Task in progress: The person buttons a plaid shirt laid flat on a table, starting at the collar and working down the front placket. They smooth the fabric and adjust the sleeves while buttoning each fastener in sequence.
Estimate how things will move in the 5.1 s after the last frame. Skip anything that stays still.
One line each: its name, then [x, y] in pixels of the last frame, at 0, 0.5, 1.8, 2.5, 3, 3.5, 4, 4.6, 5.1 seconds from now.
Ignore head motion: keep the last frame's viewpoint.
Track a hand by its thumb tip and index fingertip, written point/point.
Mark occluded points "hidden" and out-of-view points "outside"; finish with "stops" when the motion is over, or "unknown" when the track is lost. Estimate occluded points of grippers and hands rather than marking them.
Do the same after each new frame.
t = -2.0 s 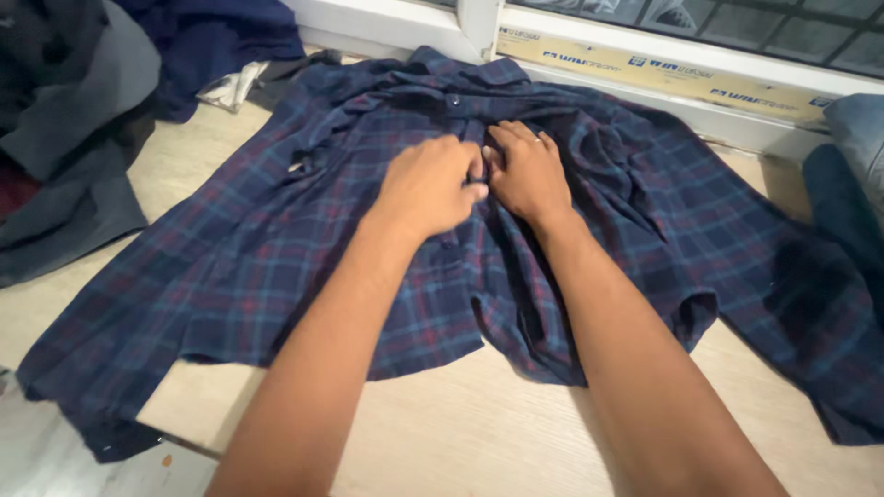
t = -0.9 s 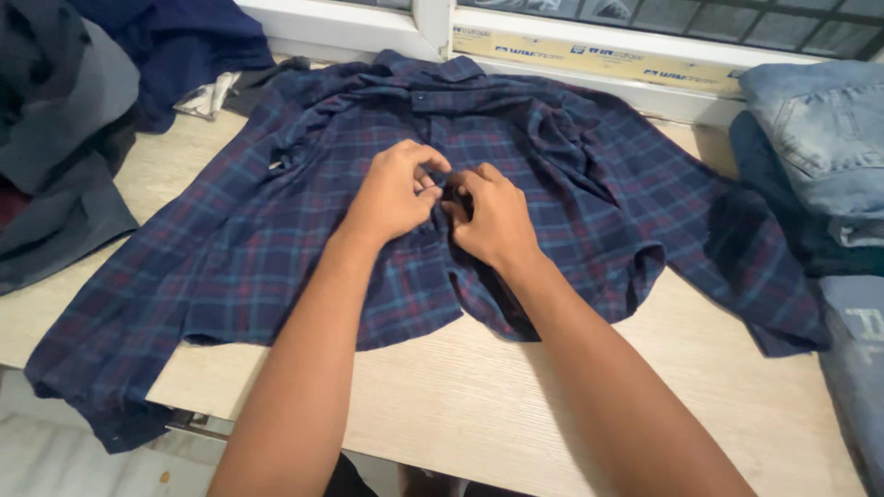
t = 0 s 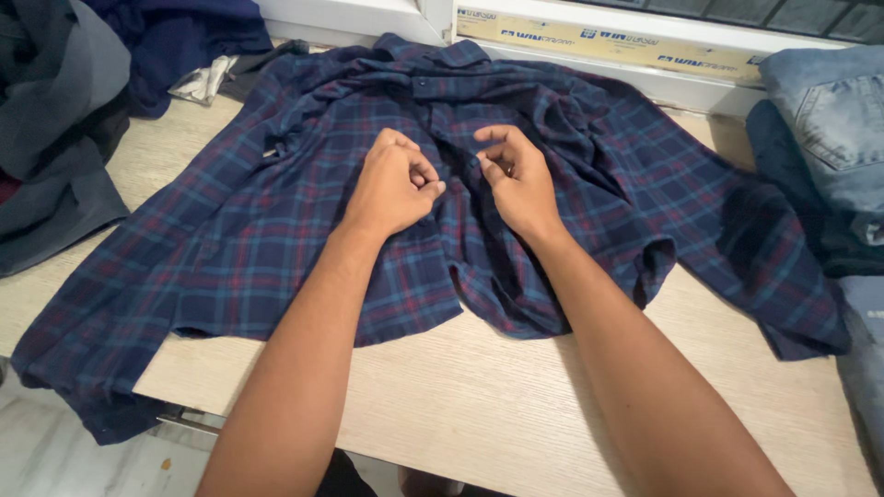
left hand: [440, 186]/[430, 182] [450, 157]/[447, 148] [454, 174]/[443, 159] [448, 172]/[439, 157] [450, 158]/[437, 147] [447, 164]/[430, 148] [444, 162]/[410, 142] [444, 164]/[420, 145] [447, 163]/[422, 149]
right hand: [484, 164]/[480, 140] [478, 156]/[471, 147] [475, 166]/[469, 146] [459, 177]/[464, 150] [456, 179]/[464, 151] [456, 181]/[459, 150] [454, 172]/[462, 150] [450, 178]/[456, 151] [460, 175]/[458, 151]

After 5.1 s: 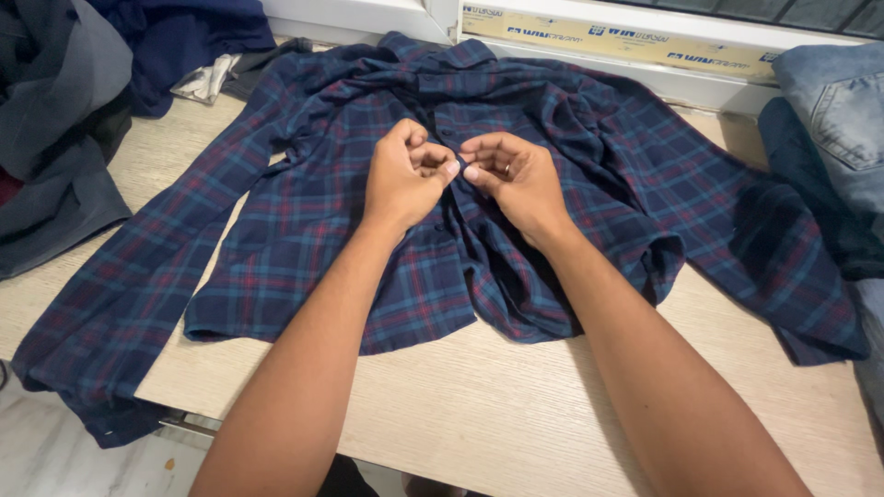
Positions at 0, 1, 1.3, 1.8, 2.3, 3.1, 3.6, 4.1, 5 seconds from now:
navy plaid shirt: [457, 188] [445, 186] [441, 178] [439, 152] [437, 150] [435, 154] stops
left hand: [453, 163]/[427, 148] [412, 187]/[421, 167] [409, 185]/[408, 174] [408, 155]/[406, 133] [422, 177]/[423, 170] [392, 149]/[396, 138] [391, 137]/[388, 129] [384, 137]/[384, 125] [380, 141]/[380, 128]
right hand: [465, 175]/[464, 150] [467, 194]/[460, 156] [461, 190]/[481, 159] [473, 156]/[482, 125] [464, 182]/[451, 171] [431, 218]/[435, 214] [424, 258]/[401, 214] [423, 246]/[398, 204] [395, 250]/[383, 182]

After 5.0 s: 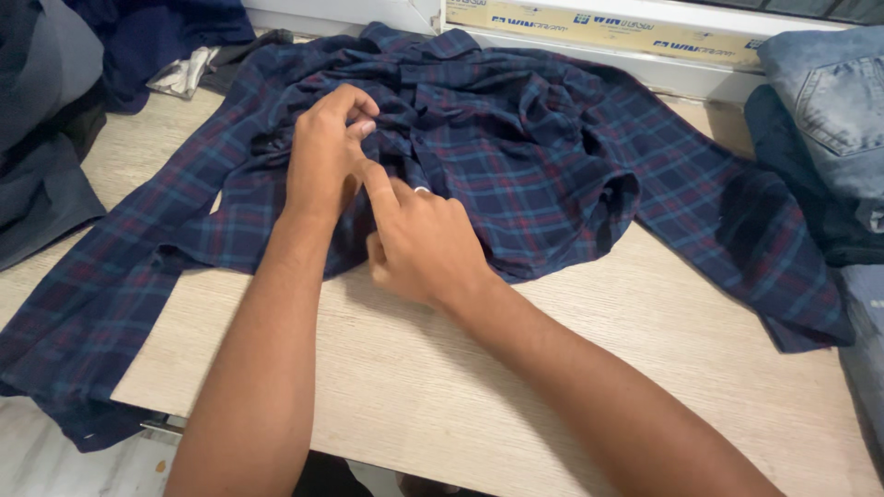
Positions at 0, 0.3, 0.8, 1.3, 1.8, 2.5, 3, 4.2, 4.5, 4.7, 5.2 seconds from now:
navy plaid shirt: [418, 144] [420, 145] [426, 148] [427, 148] [440, 148] [440, 150] [451, 151] stops
left hand: [366, 125]/[365, 112] [389, 145]/[391, 127] [406, 195]/[420, 175] [403, 197]/[418, 169] [424, 154]/[427, 142] [430, 191]/[431, 176] [446, 162]/[446, 146] [444, 169]/[450, 155] stops
right hand: [382, 237]/[368, 167] [353, 230]/[380, 239] [438, 181]/[445, 173] [448, 182]/[444, 173] [467, 155]/[459, 157] [458, 161]/[464, 163] [481, 170]/[469, 157] [476, 166]/[472, 133] [464, 160]/[465, 133] [463, 160]/[464, 134] [461, 160]/[459, 137]

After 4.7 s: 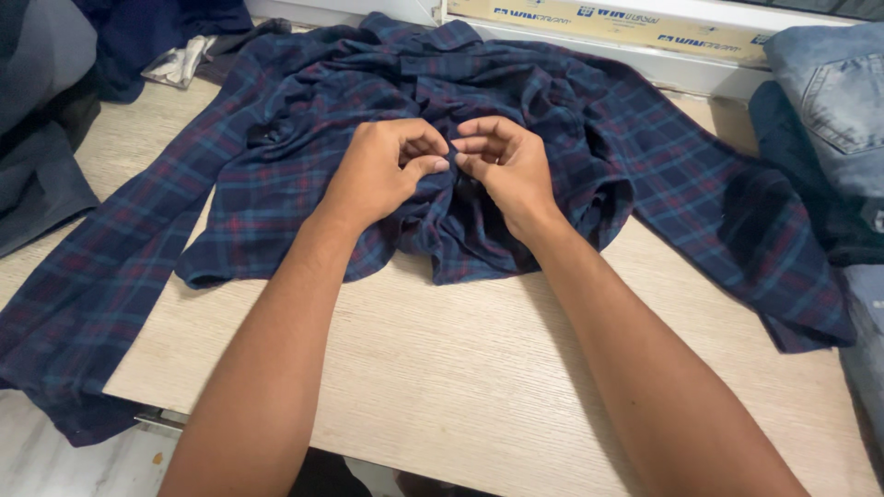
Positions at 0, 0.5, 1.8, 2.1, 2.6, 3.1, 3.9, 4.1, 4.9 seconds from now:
left hand: [445, 163]/[444, 150] [445, 163]/[442, 151] [442, 153]/[426, 145] [454, 146]/[429, 141] [445, 152]/[423, 140] [436, 154]/[412, 147] [435, 143]/[406, 140] [435, 143]/[408, 142] [438, 143]/[418, 146]
right hand: [460, 157]/[461, 130] [458, 157]/[455, 133] [454, 156]/[456, 131] [452, 154]/[455, 130] [444, 161]/[444, 134] [440, 163]/[442, 136] [441, 152]/[454, 145] stops

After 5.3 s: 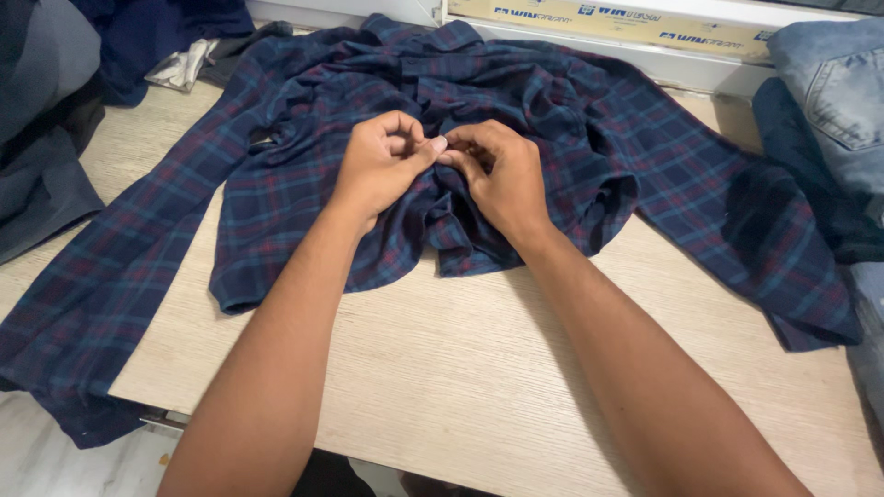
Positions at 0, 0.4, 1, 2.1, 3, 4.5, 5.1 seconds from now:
navy plaid shirt: [438, 153] [436, 154] [437, 153] [435, 156] [429, 155] [438, 209] [382, 265]
left hand: [440, 144]/[424, 147] [439, 146]/[420, 145] [442, 152]/[418, 145] [437, 151]/[406, 145] [425, 157]/[418, 131] [369, 140]/[357, 109] [290, 229]/[245, 228]
right hand: [444, 154]/[448, 137] [443, 159]/[447, 140] [449, 164]/[444, 137] [449, 158]/[444, 145] [434, 174]/[434, 141] [444, 219]/[474, 156] [469, 257]/[441, 200]

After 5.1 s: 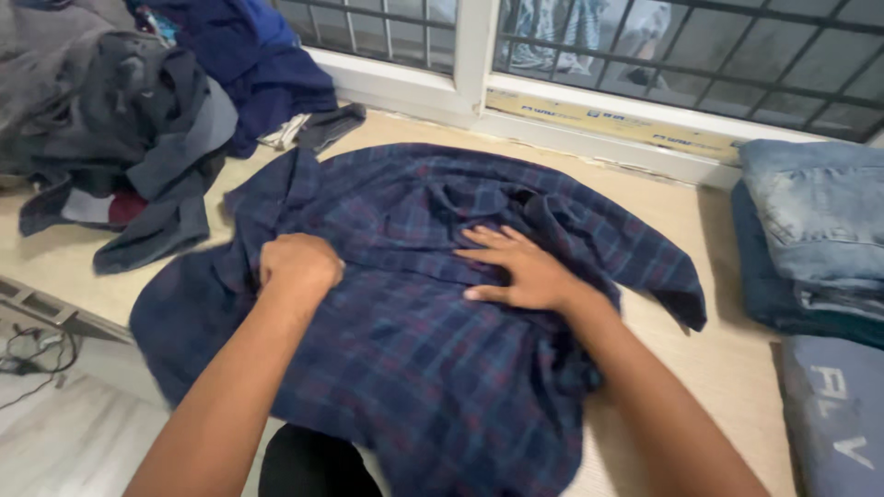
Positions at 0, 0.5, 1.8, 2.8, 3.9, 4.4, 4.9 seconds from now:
navy plaid shirt: [407, 297] [485, 302] [465, 311] outside [463, 281] [473, 302] [473, 314]
left hand: [344, 261]/[312, 255] [506, 158]/[500, 129] [383, 202]/[382, 179] outside [389, 172]/[378, 155] [445, 203]/[445, 189] [464, 221]/[458, 212]
right hand: [473, 299]/[459, 254] [532, 287]/[555, 229] [579, 237]/[595, 220] [754, 41]/[766, 17] [517, 289]/[533, 288] [483, 220]/[502, 180] [516, 229]/[499, 205]

